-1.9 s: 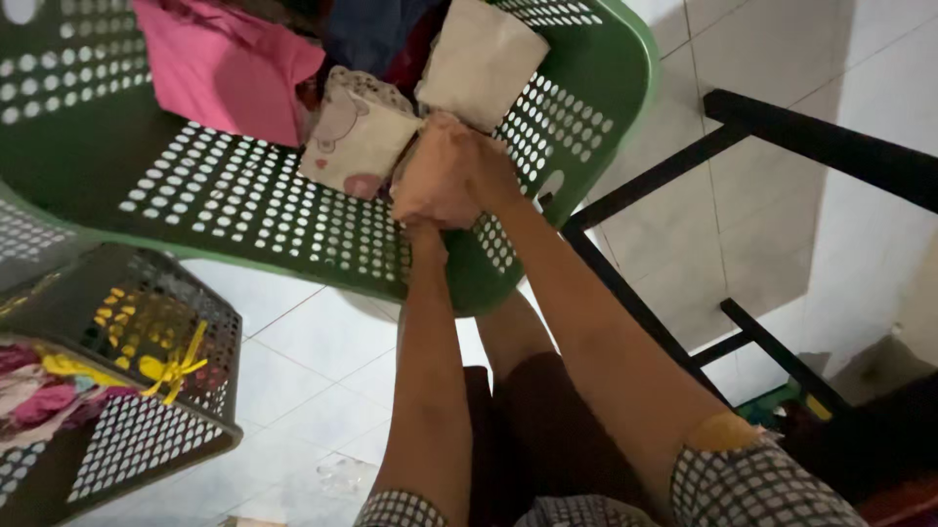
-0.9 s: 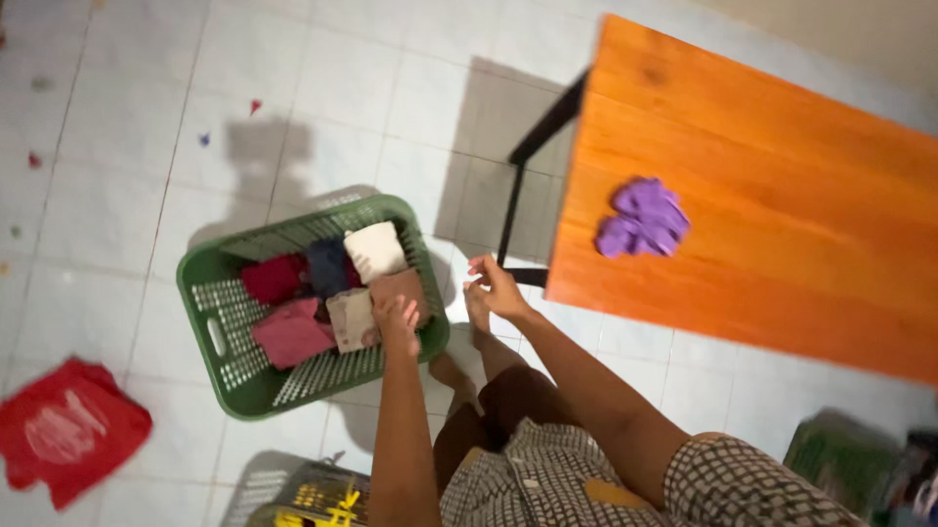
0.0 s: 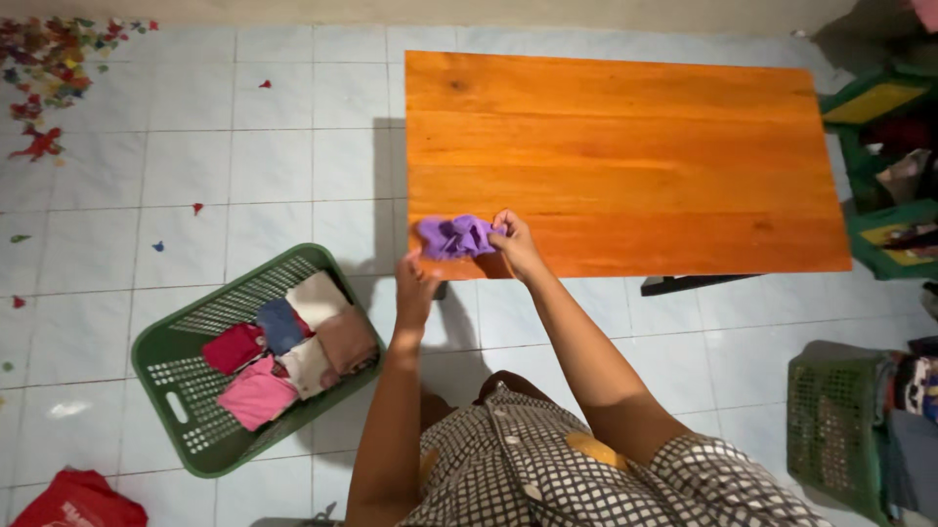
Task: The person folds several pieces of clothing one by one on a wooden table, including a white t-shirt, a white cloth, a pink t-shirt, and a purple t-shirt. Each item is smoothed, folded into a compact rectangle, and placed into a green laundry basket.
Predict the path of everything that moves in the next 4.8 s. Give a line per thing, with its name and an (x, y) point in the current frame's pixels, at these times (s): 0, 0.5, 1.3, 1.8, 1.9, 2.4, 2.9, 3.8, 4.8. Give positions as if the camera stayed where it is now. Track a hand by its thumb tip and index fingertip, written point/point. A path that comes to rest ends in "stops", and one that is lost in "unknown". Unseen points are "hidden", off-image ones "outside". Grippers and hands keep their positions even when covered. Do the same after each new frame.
purple underwear: (457, 237) (497, 269) (537, 267) (496, 272) (473, 261) (480, 265) (478, 255) (526, 241) (505, 220)
left hand: (439, 269)/(423, 250) (464, 245)/(464, 243) (497, 237)/(510, 237) (470, 223)/(458, 200) (432, 215)/(428, 208) (381, 214)/(401, 212) (341, 243)/(341, 236) (394, 275)/(393, 273) (378, 195)/(377, 178)
right hand: (486, 233)/(493, 226) (587, 221)/(603, 219) (589, 245)/(592, 238) (535, 267)/(555, 265) (546, 268)/(561, 270) (586, 240)/(586, 228) (613, 226)/(624, 216) (644, 186)/(650, 180) (670, 222)/(677, 211)

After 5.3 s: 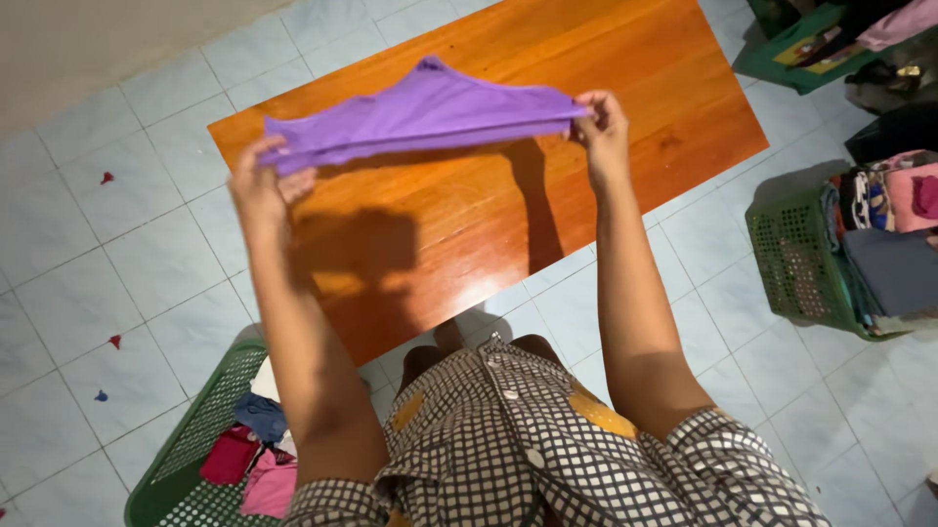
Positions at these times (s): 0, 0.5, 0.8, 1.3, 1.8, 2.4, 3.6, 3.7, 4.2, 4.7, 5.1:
purple underwear: (425, 116) (423, 217) (427, 224) (428, 247) (421, 249) (413, 238) (424, 217) (425, 217) (423, 214) (424, 209) (425, 206)
left hand: (268, 167)/(278, 150) (332, 265)/(344, 267) (349, 241)/(337, 234) (414, 209)/(412, 205) (411, 216)/(411, 219) (380, 212)/(365, 194) (334, 249)/(318, 259) (339, 249)/(322, 262) (358, 259)/(340, 258) (403, 235)/(393, 226) (469, 243)/(461, 227)
right hand: (575, 114)/(581, 108) (529, 234)/(532, 229) (505, 214)/(518, 209) (430, 193)/(443, 205) (440, 197)/(437, 194) (448, 211)/(458, 202) (525, 226)/(532, 201) (528, 225)/(534, 204) (493, 222)/(500, 204) (460, 221)/(464, 209) (479, 227)/(482, 216)

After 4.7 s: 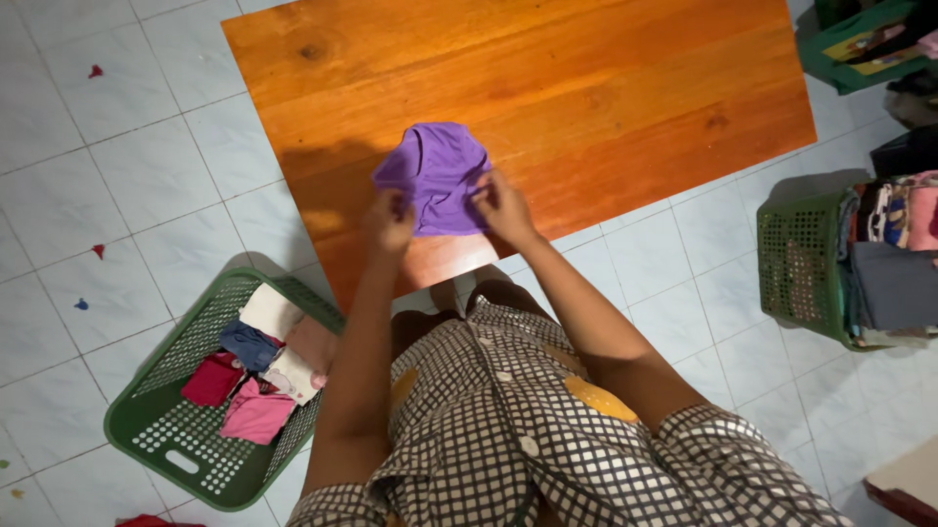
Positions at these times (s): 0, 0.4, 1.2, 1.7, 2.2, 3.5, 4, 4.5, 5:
purple underwear: (437, 180) (438, 175) (444, 190) (443, 203) (447, 208) (769, 368) (770, 381) (795, 364) (750, 306)
left hand: (413, 206)/(402, 195) (482, 220)/(475, 202) (421, 236)/(428, 222) (400, 193)/(400, 192) (436, 202)/(426, 191) (761, 319)/(752, 330) (774, 351)/(765, 352) (783, 336)/(780, 342) (662, 294)/(652, 296)
right hand: (475, 196)/(480, 184) (494, 203)/(498, 192) (486, 225)/(473, 213) (478, 182)/(479, 181) (461, 184)/(469, 180) (830, 375)/(790, 357) (834, 386)/(807, 380) (821, 375)/(800, 359) (771, 313)/(768, 304)

